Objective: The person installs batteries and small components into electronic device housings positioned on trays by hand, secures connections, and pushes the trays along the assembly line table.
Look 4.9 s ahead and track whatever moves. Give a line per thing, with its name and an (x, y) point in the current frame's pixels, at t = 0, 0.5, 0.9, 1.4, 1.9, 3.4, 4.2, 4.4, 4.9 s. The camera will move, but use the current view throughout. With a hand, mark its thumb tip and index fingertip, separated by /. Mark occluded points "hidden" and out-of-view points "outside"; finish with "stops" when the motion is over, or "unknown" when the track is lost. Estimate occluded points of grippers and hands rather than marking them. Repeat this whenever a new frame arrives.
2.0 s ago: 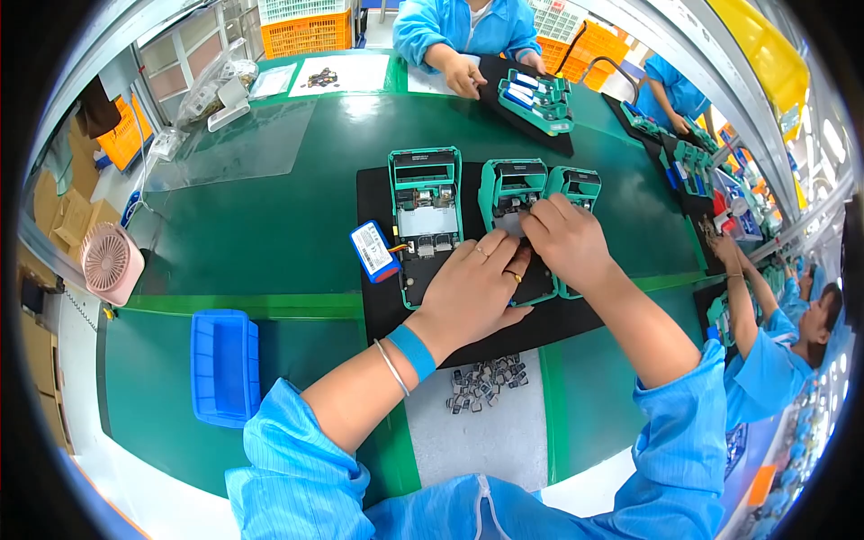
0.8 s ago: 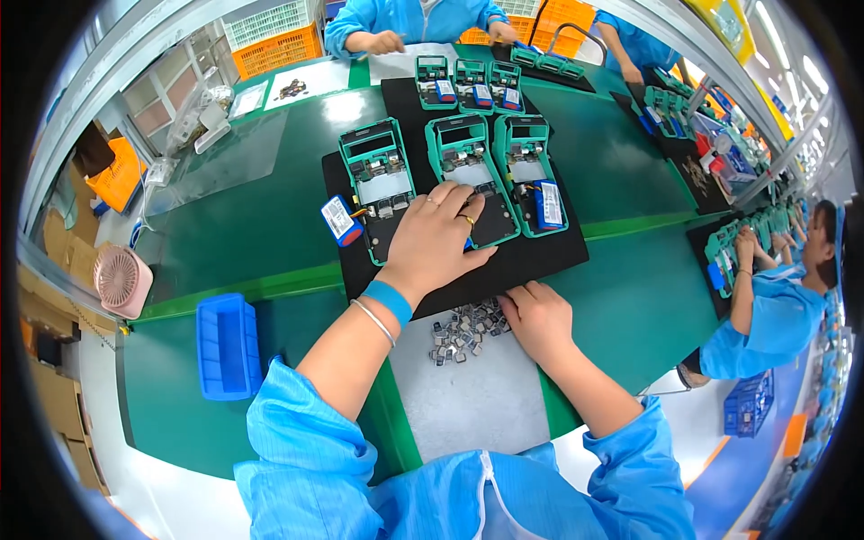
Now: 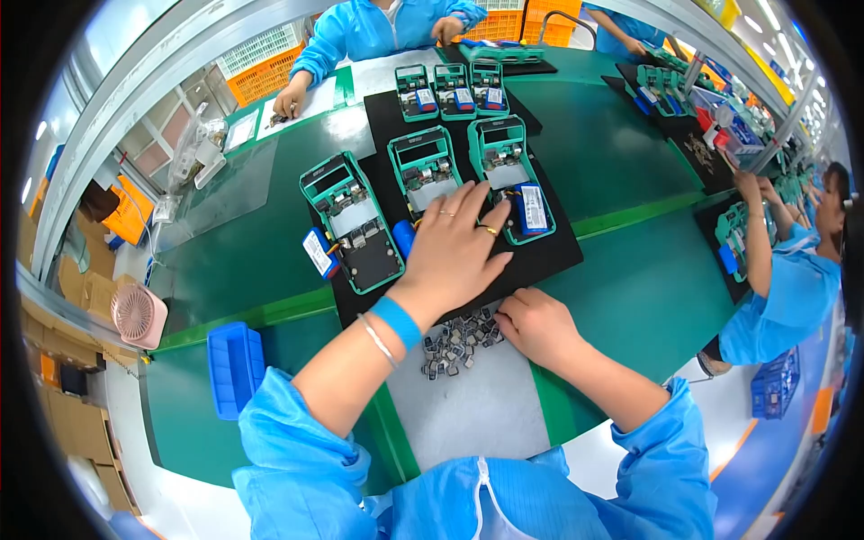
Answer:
black tray with three green housings: (439, 229) (439, 229) (439, 229) (439, 229) (439, 229) (439, 229) (576, 273) (636, 304) (661, 287)
blue battery pack with white label: (531, 209) (526, 212) (486, 203) hidden hidden (477, 222) (624, 266) (669, 300) (692, 274)
left hand: (501, 253)/(502, 200) (526, 242)/(528, 208) (516, 251)/(517, 200) (530, 250)/(515, 200) (535, 253)/(521, 205) (306, 221)/(283, 208) (482, 320)/(486, 289) (569, 341)/(573, 322) (612, 317)/(612, 299)
right hand: (502, 318)/(507, 315) (509, 329)/(509, 321) (522, 324)/(523, 319) (536, 193)/(537, 191) (537, 190)/(532, 181) (550, 187)/(549, 181) (669, 236)/(665, 242) (701, 273)/(697, 278) (699, 252)/(699, 242)

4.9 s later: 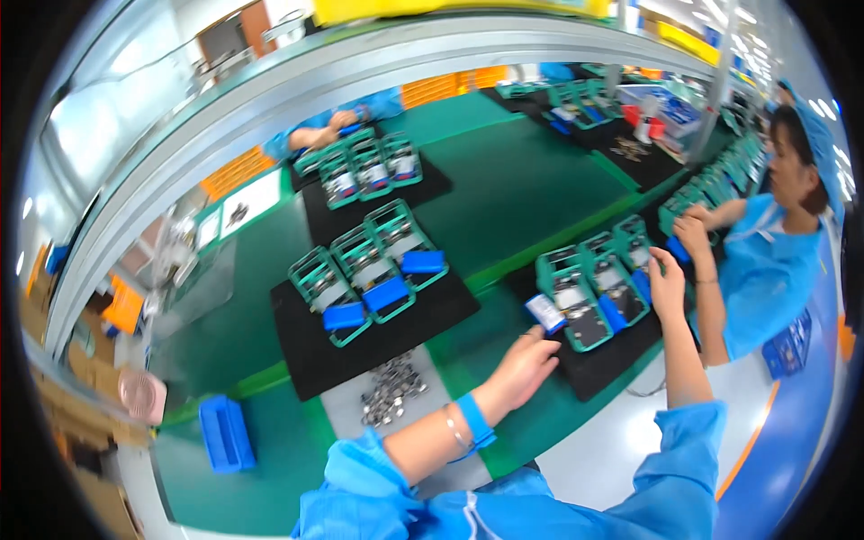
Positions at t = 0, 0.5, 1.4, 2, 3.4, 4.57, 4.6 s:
blue battery pack with white label: (344, 316) (344, 316) (305, 326) (290, 332) stops
blue battery pack with white label: (386, 293) (386, 293) (386, 293) (386, 293) hidden (367, 277) (365, 279)
left hand: (553, 348)/(555, 329) (415, 337)/(420, 315) (314, 312)/(295, 295) (374, 361)/(364, 327) (383, 365)/(366, 331) (377, 269)/(368, 251) (367, 272)/(359, 254)
right hand: (651, 260)/(651, 250) (466, 393)/(458, 381) (468, 422)/(463, 416) (438, 394)/(440, 393) (375, 308)/(377, 304) (457, 365)/(458, 361) (457, 368)/(456, 362)

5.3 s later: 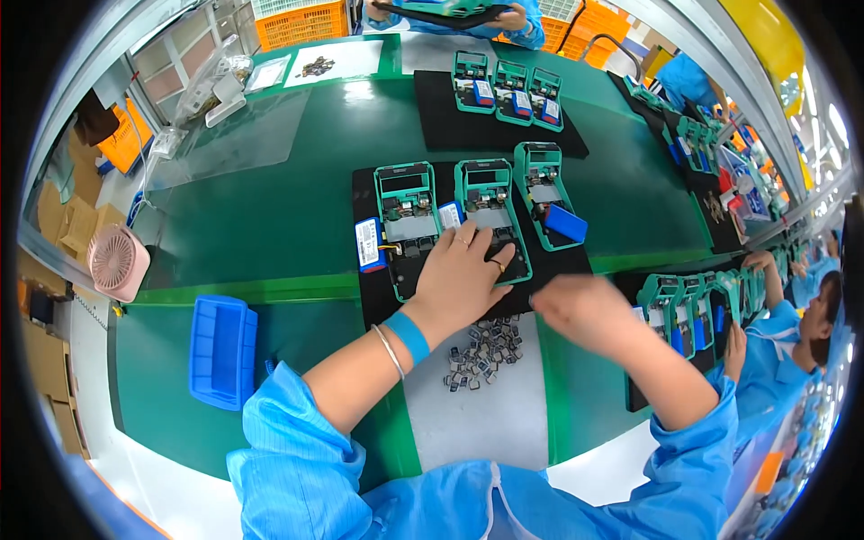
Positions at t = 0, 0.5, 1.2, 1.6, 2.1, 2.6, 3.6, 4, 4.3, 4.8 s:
left hand: (504, 286)/(508, 246) (513, 292)/(512, 254) (516, 293)/(516, 254) (510, 286)/(509, 246) (516, 273)/(514, 233) (574, 236)/(569, 207) (555, 256)/(560, 226) (559, 280)/(572, 249) stops
right hand: (543, 309)/(546, 306) (512, 232)/(511, 228) (516, 217)/(516, 209) (526, 325)/(534, 322) (528, 346)/(534, 342) (524, 356)/(525, 352) (565, 313)/(566, 309) (568, 226)/(569, 222) (569, 225)/(569, 222) (571, 217)/(571, 209)

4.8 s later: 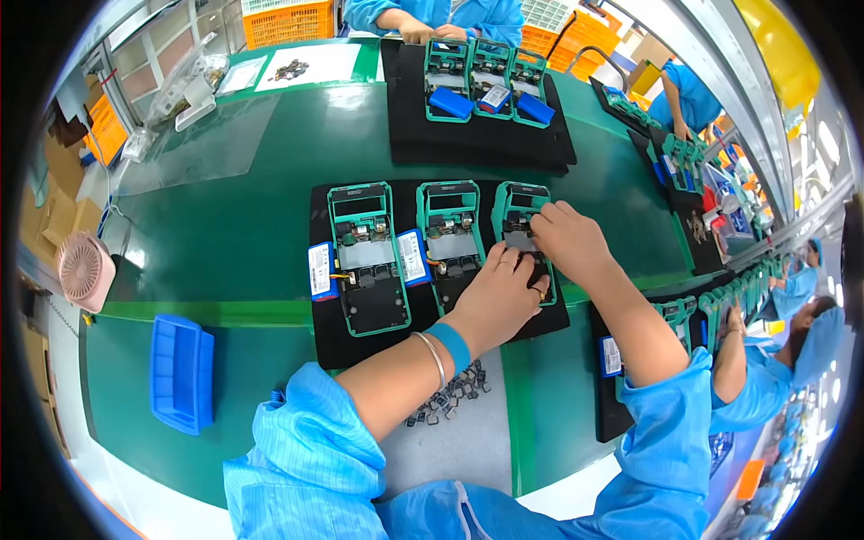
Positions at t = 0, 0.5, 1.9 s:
black tray with three green housings: (439, 271) (437, 258) (444, 217)
blue battery pack with white label: (323, 271) (323, 271) (364, 228)
blue battery pack with white label: (413, 256) (413, 256) (463, 221)
blue battery pack with white label: hidden (498, 274) (515, 236)
left hand: (534, 309)/(545, 280) (468, 299)/(481, 242) (330, 213)/(319, 205)
right hand: (544, 240)/(544, 232) (531, 249)/(535, 223) (548, 255)/(567, 235)

